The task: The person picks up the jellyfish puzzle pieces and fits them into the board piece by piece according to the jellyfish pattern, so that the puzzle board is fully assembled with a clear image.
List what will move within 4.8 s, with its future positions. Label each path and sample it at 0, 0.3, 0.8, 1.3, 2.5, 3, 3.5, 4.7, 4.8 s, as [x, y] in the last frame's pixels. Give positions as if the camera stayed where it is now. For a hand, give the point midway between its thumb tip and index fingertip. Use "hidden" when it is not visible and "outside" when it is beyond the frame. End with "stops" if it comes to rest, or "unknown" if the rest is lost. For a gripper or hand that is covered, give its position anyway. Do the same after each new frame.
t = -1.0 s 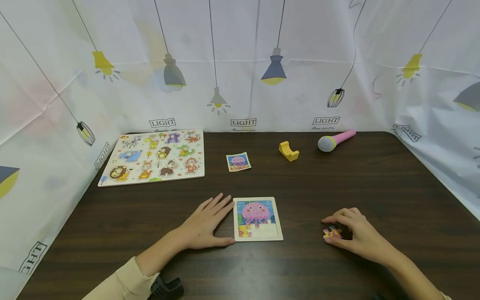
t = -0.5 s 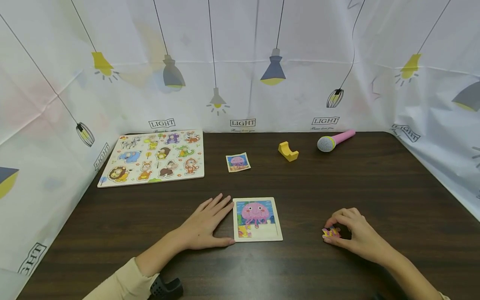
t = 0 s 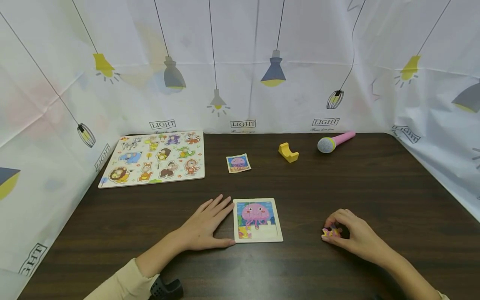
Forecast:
yellow and pink jigsaw piece: [331, 233] [329, 232] [326, 229] [314, 221] [269, 223] [258, 228] [255, 231] stops
right hand: [330, 231] [327, 227] [325, 223] [316, 215] [271, 216] [260, 220] [258, 222] [257, 226] [257, 226]

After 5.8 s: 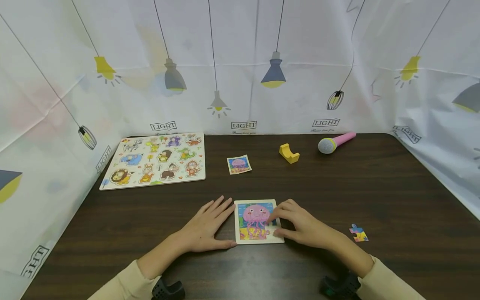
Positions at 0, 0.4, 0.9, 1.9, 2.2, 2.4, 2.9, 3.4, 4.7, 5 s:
blue, yellow and pink corner jigsaw piece: [359, 233] [359, 233] [359, 234] [359, 234] [359, 234] [360, 233] [359, 229] [347, 224] [288, 219] [280, 221]
right hand: [278, 226] [301, 221] [332, 221] [360, 230] [360, 230] [361, 230] [362, 219] [349, 213] [292, 212] [284, 214]

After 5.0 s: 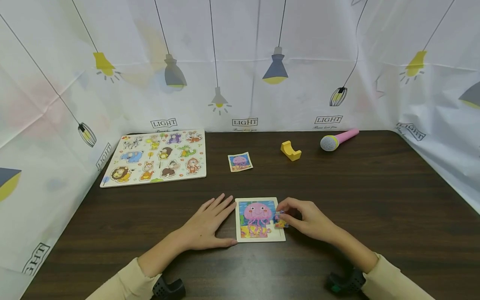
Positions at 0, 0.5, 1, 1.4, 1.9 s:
blue, yellow and pink corner jigsaw piece: [281, 220] [273, 226] [272, 230] [273, 230] hidden
right hand: [285, 213] [278, 219] [275, 225] [276, 226] unknown

